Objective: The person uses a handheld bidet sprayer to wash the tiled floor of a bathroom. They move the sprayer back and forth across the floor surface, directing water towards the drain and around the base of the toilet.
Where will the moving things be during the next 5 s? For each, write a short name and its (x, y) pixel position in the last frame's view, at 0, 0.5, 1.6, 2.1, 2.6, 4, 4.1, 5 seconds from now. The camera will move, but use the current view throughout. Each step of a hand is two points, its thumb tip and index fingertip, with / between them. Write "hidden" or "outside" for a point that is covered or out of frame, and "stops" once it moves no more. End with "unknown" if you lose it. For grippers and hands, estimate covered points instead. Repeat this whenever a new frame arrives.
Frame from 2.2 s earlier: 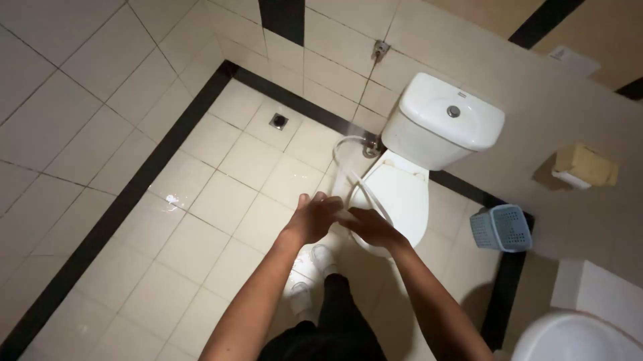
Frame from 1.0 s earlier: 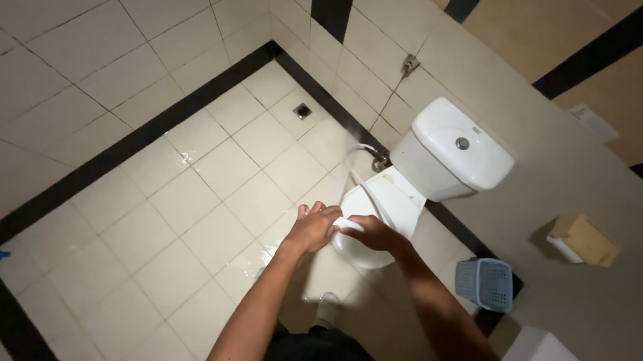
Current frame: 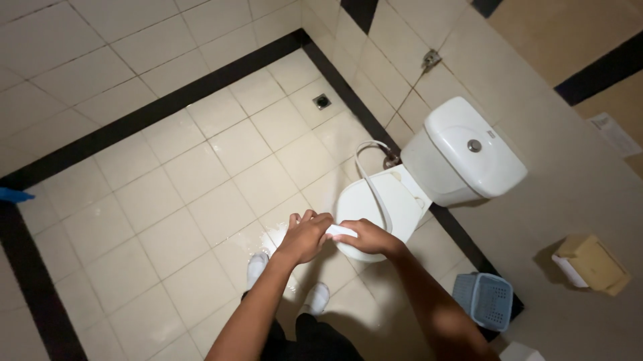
white handheld bidet sprayer with hose: (338, 231) (308, 231) (293, 242) (297, 257) (301, 260) (326, 278) stops
left hand: (328, 237)/(331, 228) (298, 239)/(302, 226) (283, 248)/(288, 241) (287, 261)/(293, 251) (286, 265)/(298, 256) (318, 268)/(336, 265) (319, 267)/(336, 265) (324, 268)/(343, 270)
right hand: (337, 239)/(339, 236) (308, 243)/(312, 236) (290, 250)/(294, 246) (296, 263)/(301, 261) (298, 267)/(304, 263) (324, 274)/(322, 272) (324, 273)/(322, 272) (327, 270)/(330, 266)

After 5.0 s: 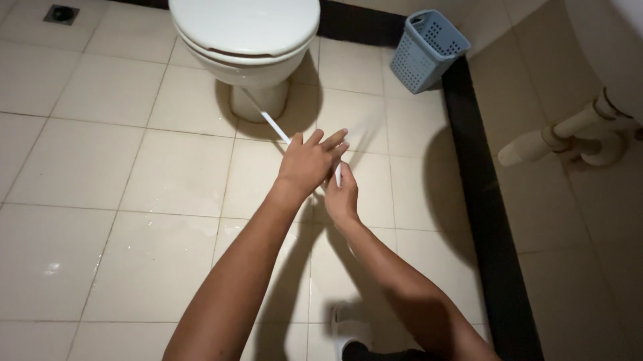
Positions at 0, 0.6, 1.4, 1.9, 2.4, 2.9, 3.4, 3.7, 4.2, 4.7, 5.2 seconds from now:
white handheld bidet sprayer with hose: (338, 172) (339, 170) (334, 171) (329, 169) (289, 190) (218, 224) (158, 257) (139, 259) (125, 252) stops
left hand: (325, 165)/(342, 143) (324, 170)/(348, 143) (321, 171)/(342, 149) (310, 174)/(332, 148) (264, 192)/(273, 183) (207, 239)/(204, 227) (158, 274)/(151, 267) (148, 273)/(135, 276) (130, 268)/(125, 270) (139, 276)/(135, 272) (145, 268)/(143, 269)
right hand: (330, 166)/(325, 163) (330, 161)/(325, 169) (324, 170)/(318, 174) (320, 173)/(320, 179) (279, 199)/(281, 185) (217, 240)/(224, 221) (162, 271)/(167, 253) (148, 270)/(144, 254) (134, 255)/(124, 253) (141, 256)/(129, 252) (137, 252)/(124, 259)

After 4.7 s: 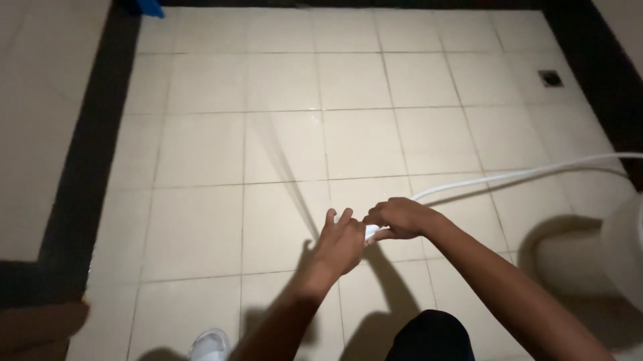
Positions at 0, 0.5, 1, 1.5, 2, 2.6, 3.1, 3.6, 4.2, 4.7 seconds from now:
white handheld bidet sprayer with hose: (371, 232) (372, 228) (374, 224) (372, 213) (391, 205) (432, 204) (455, 191) (449, 162) (461, 159) (479, 153)
left hand: (354, 243)/(355, 237) (357, 242)/(356, 239) (361, 239)/(358, 234) (351, 224)/(357, 212) (372, 206)/(378, 202) (408, 199)/(419, 199) (431, 185)/(439, 187) (430, 166)/(433, 160) (439, 161)/(447, 152) (452, 154)/(465, 147)
right hand: (371, 243)/(371, 228) (374, 240)/(366, 227) (375, 236)/(369, 223) (370, 226)/(369, 215) (384, 215)/(390, 203) (424, 211)/(437, 207) (446, 197)/(455, 197) (442, 173)/(448, 163) (455, 169)/(458, 157) (474, 164)/(479, 146)

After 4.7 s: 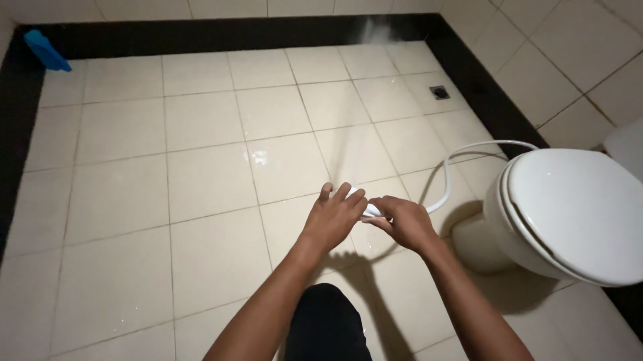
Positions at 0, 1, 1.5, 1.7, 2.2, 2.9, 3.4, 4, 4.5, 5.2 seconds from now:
white handheld bidet sprayer with hose: (370, 210) (437, 166) (443, 202) (431, 215) (418, 242) (478, 330) outside outside outside outside
left hand: (348, 212)/(358, 204) (411, 171)/(425, 160) (422, 200)/(437, 192) (412, 210)/(423, 203) (404, 229)/(408, 230) (461, 306)/(469, 311) outside outside (471, 351)/(472, 356) outside
right hand: (366, 221)/(369, 204) (428, 179)/(437, 160) (432, 211)/(443, 192) (420, 222)/(426, 205) (403, 244)/(411, 241) (459, 327)/(470, 318) outside outside outside outside

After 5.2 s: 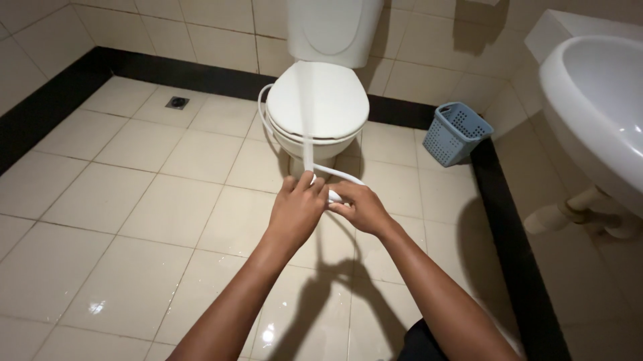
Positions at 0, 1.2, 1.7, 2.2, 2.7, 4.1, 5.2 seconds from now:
white handheld bidet sprayer with hose: (333, 196) (334, 179) (333, 172) (325, 179) stops
left hand: (315, 201)/(318, 195) (316, 182)/(320, 174) (317, 179)/(324, 161) (306, 186)/(312, 171) (302, 192)/(306, 179) (301, 188)/(311, 178) (307, 179)/(323, 166)
right hand: (328, 207)/(323, 191) (330, 191)/(329, 175) (331, 185)/(329, 164) (323, 192)/(321, 175) (316, 196)/(314, 181) (309, 196)/(311, 187) (316, 188)/(318, 185)

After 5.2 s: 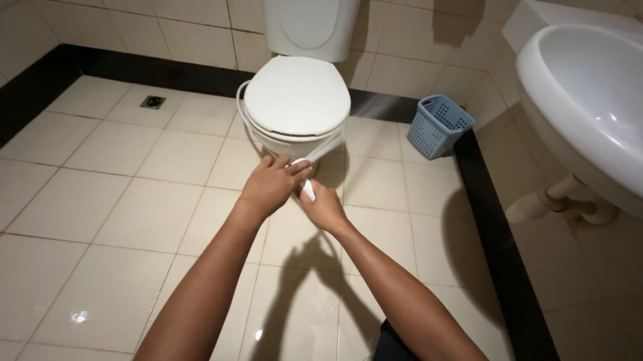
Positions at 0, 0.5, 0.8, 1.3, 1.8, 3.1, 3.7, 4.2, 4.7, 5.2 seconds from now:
white handheld bidet sprayer with hose: (307, 187) (312, 185) (313, 186) (313, 183) (313, 183) (308, 183) (294, 194) (267, 218) (239, 253) (209, 288)
left hand: (291, 182)/(307, 168) (295, 181)/(314, 162) (296, 181)/(316, 163) (295, 180)/(318, 160) (295, 181)/(318, 159) (289, 182)/(308, 160) (271, 197)/(287, 178) (242, 225)/(253, 215) (220, 266)/(223, 251) (189, 312)/(194, 299)
right hand: (300, 191)/(302, 187) (304, 184)/(305, 189) (304, 185)/(307, 190) (305, 185)/(308, 188) (305, 185)/(310, 184) (302, 188)/(307, 187) (284, 201)/(294, 195) (260, 232)/(273, 222) (235, 270)/(244, 254) (203, 309)/(207, 290)

